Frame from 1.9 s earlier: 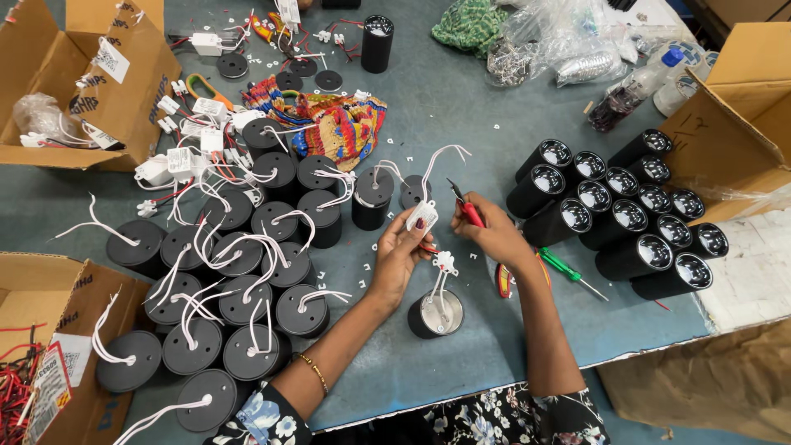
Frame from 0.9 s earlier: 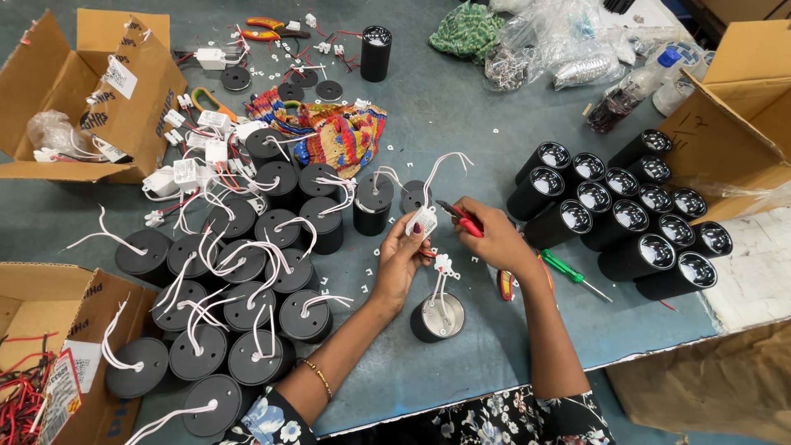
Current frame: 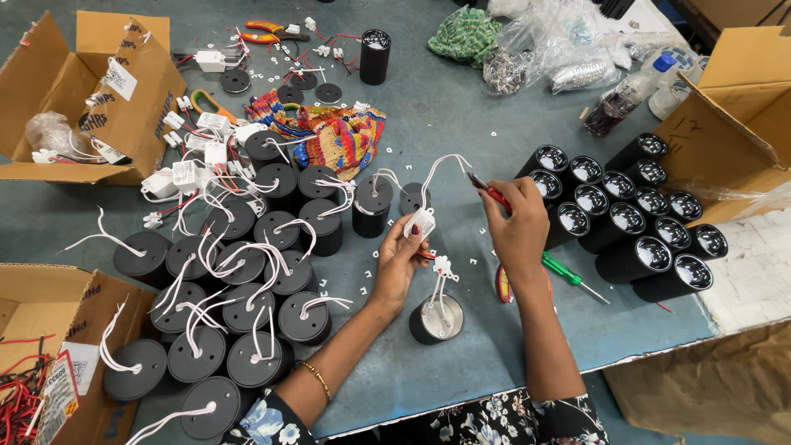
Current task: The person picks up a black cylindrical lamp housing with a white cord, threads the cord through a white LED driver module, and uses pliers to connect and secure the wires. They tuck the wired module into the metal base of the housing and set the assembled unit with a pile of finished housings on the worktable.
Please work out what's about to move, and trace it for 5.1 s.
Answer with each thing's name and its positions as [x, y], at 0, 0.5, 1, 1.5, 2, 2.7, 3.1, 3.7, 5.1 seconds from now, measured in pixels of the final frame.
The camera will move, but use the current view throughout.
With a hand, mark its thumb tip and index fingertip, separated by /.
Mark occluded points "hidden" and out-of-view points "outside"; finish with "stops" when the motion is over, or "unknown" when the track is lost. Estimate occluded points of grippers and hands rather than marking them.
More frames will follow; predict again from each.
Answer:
red-handled cutting pliers: [492, 193] [451, 215] [447, 216] [468, 209] [461, 230] [459, 237] [446, 236] [447, 239] [437, 246]
white LED driver module with wires: [419, 224] [419, 224] [419, 224] [419, 224] [421, 227] [420, 228] [407, 227] [410, 229] [397, 236]
left hand: [416, 232]/[423, 219] [417, 233]/[422, 219] [417, 234]/[422, 219] [417, 232]/[421, 218] [418, 235]/[422, 221] [417, 233]/[422, 230] [406, 226]/[415, 232] [397, 221]/[414, 234] [379, 224]/[403, 229]
right hand: [480, 197]/[490, 188] [445, 246]/[460, 194] [451, 246]/[461, 200] [463, 229]/[462, 210] [459, 253]/[449, 242] [455, 253]/[454, 249] [443, 248]/[446, 239] [445, 250]/[443, 240] [443, 258]/[441, 240]

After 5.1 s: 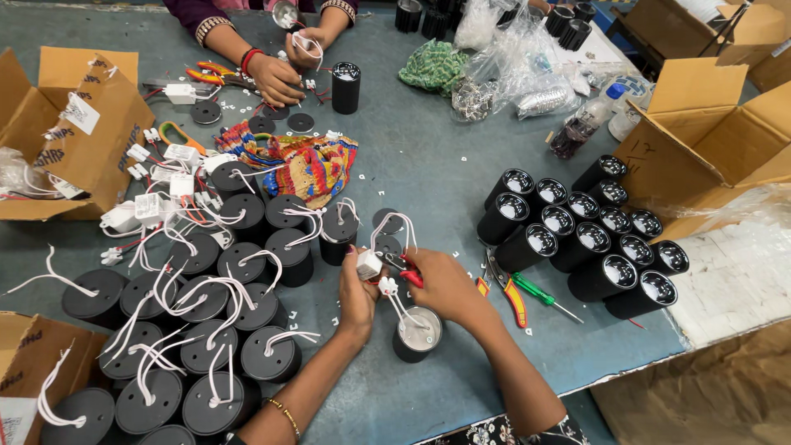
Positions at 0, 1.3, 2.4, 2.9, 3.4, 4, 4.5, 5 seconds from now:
red-handled cutting pliers: [407, 272] [406, 278] [507, 349] [498, 363] [504, 374] [514, 382] [506, 353] [524, 361]
white LED driver module with wires: [368, 263] [367, 268] [486, 318] [484, 313] [480, 314] [491, 323] [493, 313] [485, 304]
left hand: [349, 251]/[374, 256] [346, 252]/[368, 274] [452, 302]/[457, 300] [481, 269]/[468, 305] [477, 283]/[465, 301] [495, 299]/[485, 305] [486, 279]/[473, 305] [485, 277]/[492, 299]
right hand: [414, 284]/[411, 266] [408, 300]/[408, 289] [491, 364]/[504, 361] [479, 366]/[479, 367] [483, 388]/[484, 389] [497, 404]/[502, 399] [489, 368]/[498, 368] [516, 391]/[517, 387]

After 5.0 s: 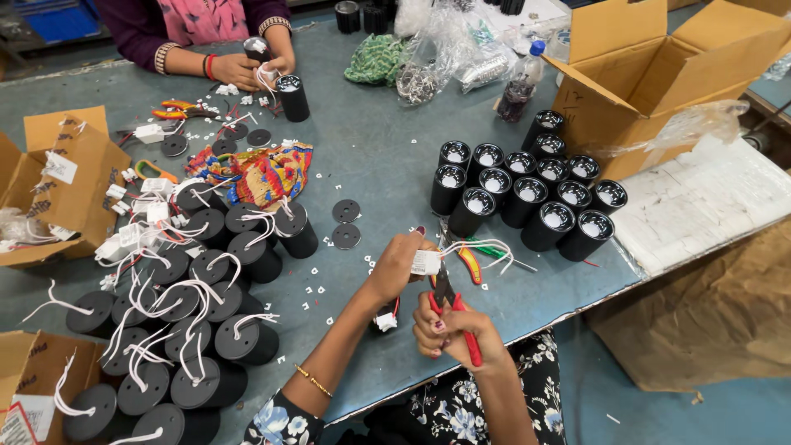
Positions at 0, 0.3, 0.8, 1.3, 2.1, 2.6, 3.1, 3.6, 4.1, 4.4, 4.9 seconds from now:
red-handled cutting pliers: [446, 300] [447, 297] [449, 304] [449, 307] [452, 313] [448, 310] [447, 307] [444, 305] [422, 289] [427, 291] [432, 293]
white LED driver module with wires: [426, 262] [436, 263] [431, 264] [430, 267] [433, 273] [427, 274] [428, 269] [424, 268] [400, 251] [396, 258] [404, 261]
left hand: [420, 239]/[433, 257] [422, 235]/[418, 263] [430, 240]/[425, 250] [428, 241]/[428, 261] [428, 242]/[432, 266] [425, 239]/[417, 263] [424, 236]/[421, 262] [421, 239]/[414, 257] [395, 224]/[394, 258] [391, 260]/[397, 265] [397, 265]/[403, 266]
right hand: [439, 325]/[444, 323] [438, 307]/[445, 307] [433, 320]/[437, 318] [434, 330]/[442, 326] [441, 341]/[450, 337] [434, 328]/[444, 326] [433, 332]/[442, 325] [430, 326]/[437, 324] [410, 312]/[415, 311] [413, 311]/[418, 310] [421, 304]/[431, 299]

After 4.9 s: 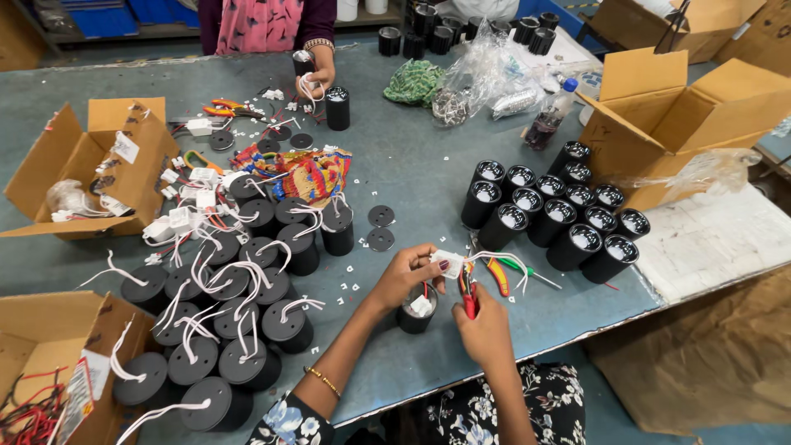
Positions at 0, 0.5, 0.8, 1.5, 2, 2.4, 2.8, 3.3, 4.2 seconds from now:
left hand: [441, 267]/[445, 269] [432, 256]/[441, 265] [438, 264]/[447, 271] [431, 261]/[440, 269] [437, 266]/[446, 271] [430, 260]/[437, 260] [430, 259]/[436, 260] [425, 262]/[437, 267] [430, 266]/[445, 269]
right hand: [456, 307]/[466, 304] [446, 328]/[447, 324] [451, 323]/[448, 316] [444, 321]/[441, 315] [449, 320]/[445, 316] [441, 298]/[452, 305] [447, 293]/[454, 297] [445, 315]/[449, 313] [473, 329]/[477, 334]

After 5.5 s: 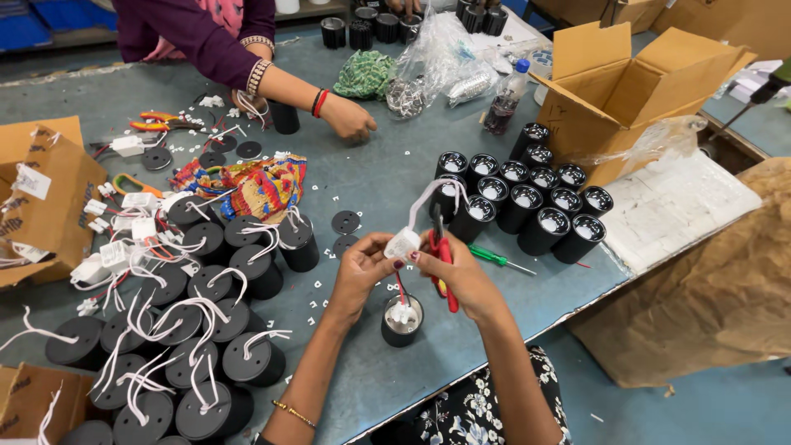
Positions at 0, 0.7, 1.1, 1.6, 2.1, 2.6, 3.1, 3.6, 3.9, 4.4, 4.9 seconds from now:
red-handled cutting pliers: [441, 247] [455, 261] [437, 255] [495, 264] [489, 282] [444, 304] [445, 301] [444, 302] [446, 304] [444, 306] [438, 298]
white LED driver module with wires: [403, 245] [431, 240] [409, 239] [387, 232] [396, 241] [408, 269] [411, 270] [413, 272] [417, 274] [417, 277] [411, 273]
left hand: [400, 261]/[399, 241] [402, 261]/[416, 239] [410, 255]/[412, 233] [395, 247]/[395, 227] [402, 253]/[403, 238] [409, 266]/[416, 272] [413, 270]/[417, 274] [416, 273]/[420, 276] [417, 276]/[420, 278] [417, 278]/[420, 280] [410, 269]/[411, 278]
right hand: [415, 258]/[416, 248] [446, 245]/[437, 237] [422, 245]/[425, 241] [475, 261]/[476, 253] [472, 288]/[463, 272] [435, 319]/[426, 319] [435, 316]/[427, 317] [433, 317]/[424, 315] [429, 314]/[428, 320] [429, 316]/[428, 319] [422, 306]/[432, 312]

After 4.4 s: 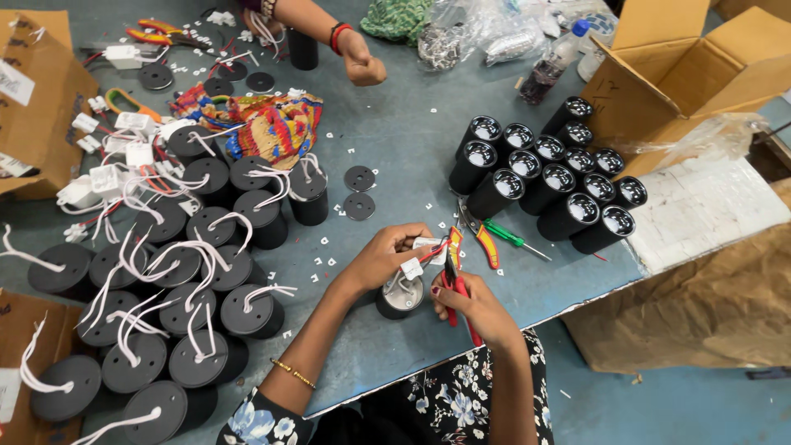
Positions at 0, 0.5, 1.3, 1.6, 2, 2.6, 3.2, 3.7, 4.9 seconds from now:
red-handled cutting pliers: [454, 283] [447, 273] [448, 272] [439, 248] [440, 254] [435, 245] [440, 252] [455, 220] [402, 137]
white LED driver module with wires: [430, 250] [425, 244] [423, 240] [413, 223] [410, 226] [409, 222] [409, 226] [401, 211] [406, 217]
left hand: [431, 250]/[433, 252] [425, 241]/[423, 249] [417, 236]/[426, 238] [413, 229]/[412, 224] [402, 220]/[417, 225] [409, 226]/[407, 224] [401, 225]/[414, 227] [397, 212]/[407, 211] [399, 215]/[408, 214]
right hand: [437, 290]/[434, 293] [430, 279]/[439, 287] [428, 283]/[436, 287] [438, 254]/[446, 245] [423, 270]/[435, 274] [438, 254]/[444, 247] [429, 273]/[439, 278] [441, 226]/[430, 231] [398, 120]/[414, 120]

